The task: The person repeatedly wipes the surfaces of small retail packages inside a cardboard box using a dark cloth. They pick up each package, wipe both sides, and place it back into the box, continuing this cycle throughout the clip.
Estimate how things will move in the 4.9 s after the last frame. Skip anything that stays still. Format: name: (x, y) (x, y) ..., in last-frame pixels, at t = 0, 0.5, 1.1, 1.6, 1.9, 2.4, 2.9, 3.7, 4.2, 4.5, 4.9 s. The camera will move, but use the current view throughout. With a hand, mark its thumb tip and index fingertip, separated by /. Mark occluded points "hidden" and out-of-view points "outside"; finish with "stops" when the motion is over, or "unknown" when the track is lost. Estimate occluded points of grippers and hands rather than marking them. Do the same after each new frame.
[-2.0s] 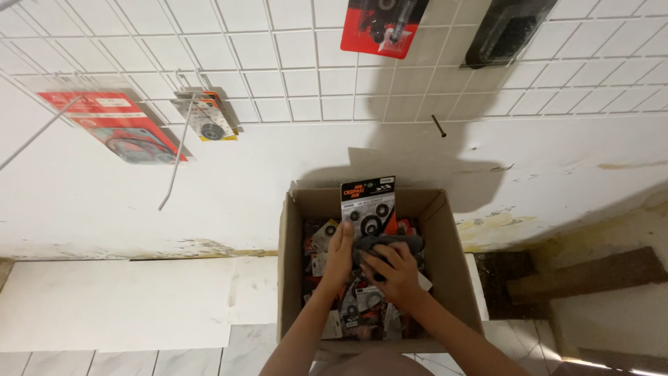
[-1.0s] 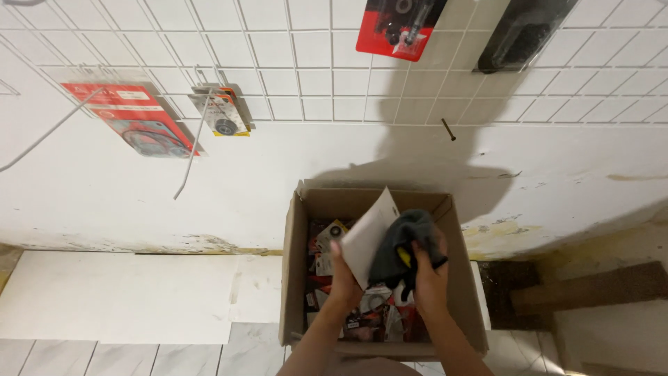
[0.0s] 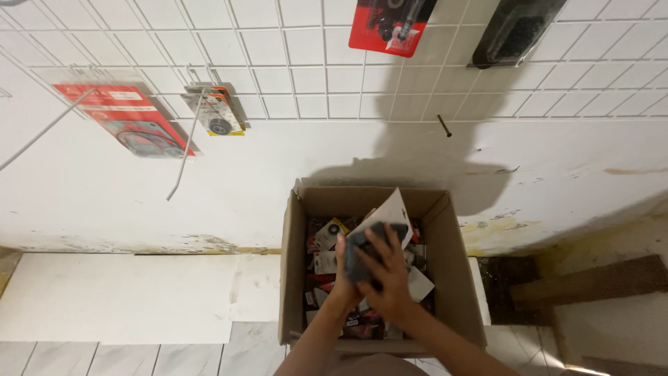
black and orange oil seal blister pack with white back: (381, 236) (375, 246) (368, 231) (369, 240) (368, 236) (368, 238) (370, 226) (367, 225) (372, 238) (367, 229) (368, 239)
dark gray cloth with yellow patch: (368, 250) (389, 216) (361, 239) (388, 213) (376, 221) (374, 225) (367, 247) (373, 244) (388, 203) (365, 217) (388, 211)
left hand: (336, 234)/(372, 220) (331, 224)/(361, 231) (321, 225)/(361, 220) (326, 217)/(357, 226) (322, 213)/(353, 224) (322, 212)/(356, 221) (322, 213)/(359, 220) (311, 209)/(345, 217) (327, 217)/(358, 222) (321, 203)/(342, 216) (325, 216)/(350, 229)
right hand: (359, 270)/(356, 244) (380, 232)/(380, 212) (354, 255)/(356, 227) (382, 229)/(383, 206) (373, 240)/(370, 220) (372, 240)/(370, 221) (354, 263)/(353, 238) (361, 259)/(362, 237) (380, 214)/(386, 199) (362, 235)/(362, 212) (378, 221)/(388, 207)

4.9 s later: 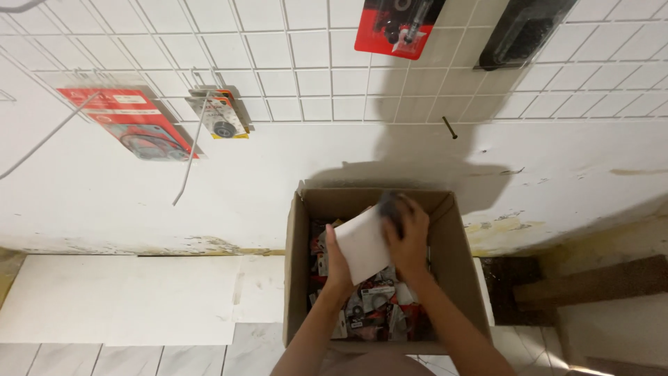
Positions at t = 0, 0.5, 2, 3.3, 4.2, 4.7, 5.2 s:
black and orange oil seal blister pack with white back: (371, 239) (381, 235) (391, 243) (382, 237) (377, 242) (371, 234) (363, 225)
dark gray cloth with yellow patch: (390, 211) (420, 231) (377, 243) (381, 239) (394, 216) (383, 231) (372, 255)
left hand: (327, 216)/(352, 230) (362, 247)/(346, 212) (371, 263)/(374, 239) (367, 253)/(368, 224) (362, 241)/(362, 221) (352, 225)/(344, 221) (345, 221)/(340, 212)
right hand: (381, 222)/(390, 208) (406, 224)/(416, 219) (377, 252)/(371, 236) (374, 251)/(376, 234) (398, 223)/(396, 212) (389, 238)/(391, 225) (381, 258)/(378, 245)

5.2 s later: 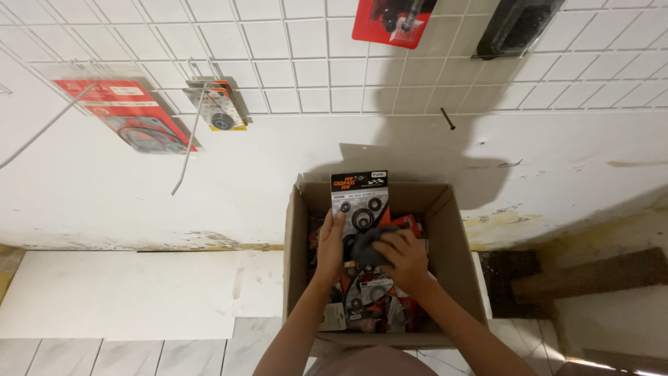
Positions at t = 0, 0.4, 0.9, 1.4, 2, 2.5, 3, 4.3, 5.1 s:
black and orange oil seal blister pack with white back: (361, 216) (371, 219) (380, 231) (379, 228) (380, 228) (387, 241) (387, 233) (379, 230) (373, 226)
dark gray cloth with yellow patch: (371, 247) (369, 244) (381, 207) (381, 224) (379, 230) (395, 199) (371, 225) (383, 225) (404, 223)
left hand: (343, 212)/(338, 204) (354, 212)/(348, 204) (357, 221)/(358, 210) (354, 213)/(352, 210) (355, 214)/(353, 213) (366, 233)/(369, 220) (364, 237)/(369, 224) (358, 224)/(364, 214) (350, 218)/(345, 209)
right hand: (379, 250)/(376, 236) (374, 243)/(369, 232) (391, 217)/(381, 199) (382, 233)/(368, 228) (385, 232)/(377, 225) (388, 207)/(394, 193) (364, 234)/(366, 212) (378, 235)/(380, 217) (389, 228)/(402, 214)

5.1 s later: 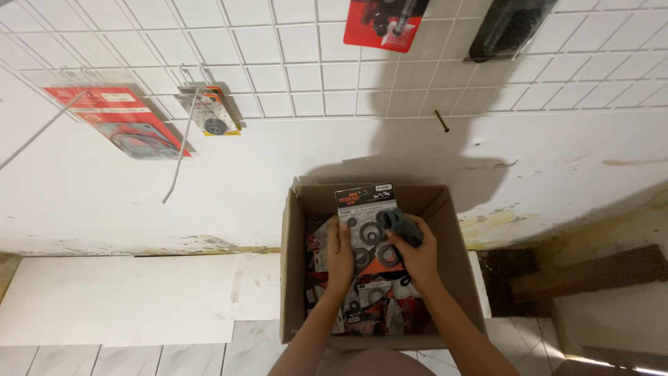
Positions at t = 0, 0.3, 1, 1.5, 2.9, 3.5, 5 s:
black and orange oil seal blister pack with white back: (369, 231) (374, 233) (370, 246) (365, 240) (369, 220) (364, 213) (358, 209)
dark gray cloth with yellow patch: (400, 227) (392, 246) (388, 227) (384, 223) (373, 208) (384, 196) (365, 201)
left hand: (346, 224)/(341, 214) (370, 234)/(364, 211) (368, 250)/(373, 230) (357, 251)/(365, 239) (344, 214)/(372, 215) (341, 201)/(364, 207) (337, 204)/(360, 200)
right hand: (385, 233)/(398, 218) (382, 247)/(391, 234) (379, 234)/(391, 222) (377, 233)/(388, 218) (367, 223)/(370, 202) (378, 208)/(377, 190) (361, 212)/(367, 196)

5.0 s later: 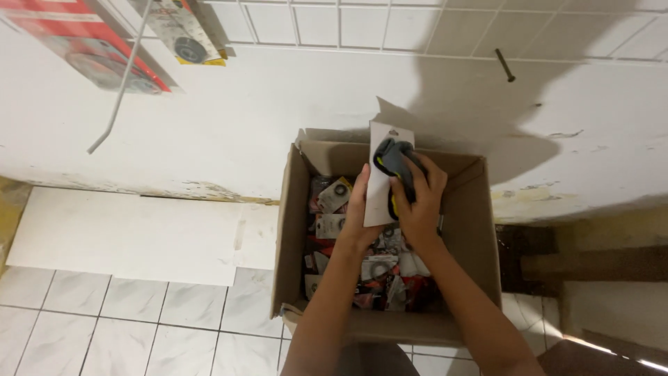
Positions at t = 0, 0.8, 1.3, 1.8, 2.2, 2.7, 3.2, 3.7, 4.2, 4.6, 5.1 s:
black and orange oil seal blister pack with white back: (386, 175) (400, 186) (406, 174) (391, 168) (395, 168) (400, 179) (398, 167) (402, 170) (402, 177) (394, 173) (395, 177)
dark gray cloth with yellow patch: (397, 167) (417, 172) (388, 188) (381, 194) (378, 193) (419, 169) (398, 172) (378, 194) (392, 183) (381, 185) (419, 162)
left hand: (362, 167)/(389, 165) (376, 177)/(399, 177) (381, 177)/(404, 175) (373, 181)/(398, 177) (367, 174)/(398, 170) (365, 174)/(392, 170) (370, 173)/(394, 164) (376, 183)/(395, 177) (378, 170)/(407, 171) (367, 170)/(400, 173) (364, 166)/(397, 166)
right hand: (390, 180)/(400, 161) (407, 186)/(420, 168) (385, 199)/(396, 184) (379, 213)/(389, 189) (379, 208)/(390, 186) (407, 180)/(422, 167) (390, 192)/(403, 169) (380, 209)/(387, 186) (387, 204)/(398, 180) (381, 205)/(390, 181) (411, 176)/(423, 161)

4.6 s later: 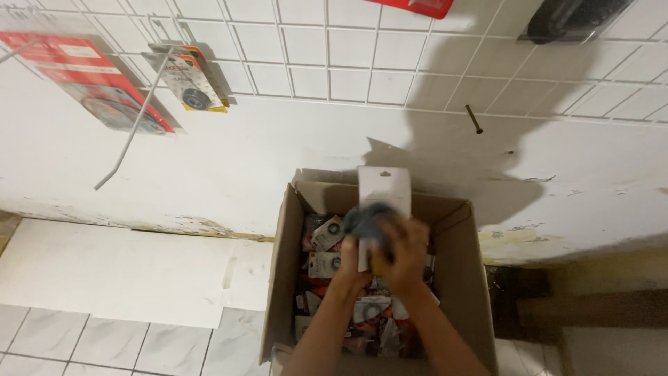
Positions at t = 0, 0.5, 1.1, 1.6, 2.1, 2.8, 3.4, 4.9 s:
black and orange oil seal blister pack with white back: (384, 214) (384, 219) (395, 217) (395, 220) (397, 233) (397, 231) (383, 224) (395, 231)
dark gray cloth with yellow patch: (372, 226) (407, 204) (381, 222) (381, 217) (423, 202) (407, 209) (418, 221) (422, 203)
left hand: (358, 212)/(390, 214) (354, 208)/(387, 208) (373, 220)/(394, 210) (377, 250)/(382, 212) (386, 229)/(384, 199) (384, 252)/(377, 198) (382, 213)/(373, 190) (386, 232)/(382, 202)
right hand: (372, 245)/(380, 222) (400, 217)/(411, 203) (380, 232)/(393, 214) (382, 230)/(392, 210) (418, 211)/(429, 201) (404, 220)/(413, 203) (418, 226)/(422, 206) (426, 218)/(424, 196)

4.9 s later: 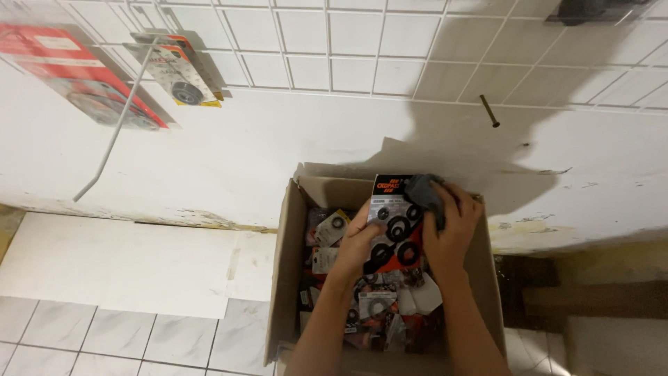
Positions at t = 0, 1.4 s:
dark gray cloth with yellow patch: (424, 195) (408, 205)
right hand: (428, 211)/(426, 188) (414, 221)/(407, 199)

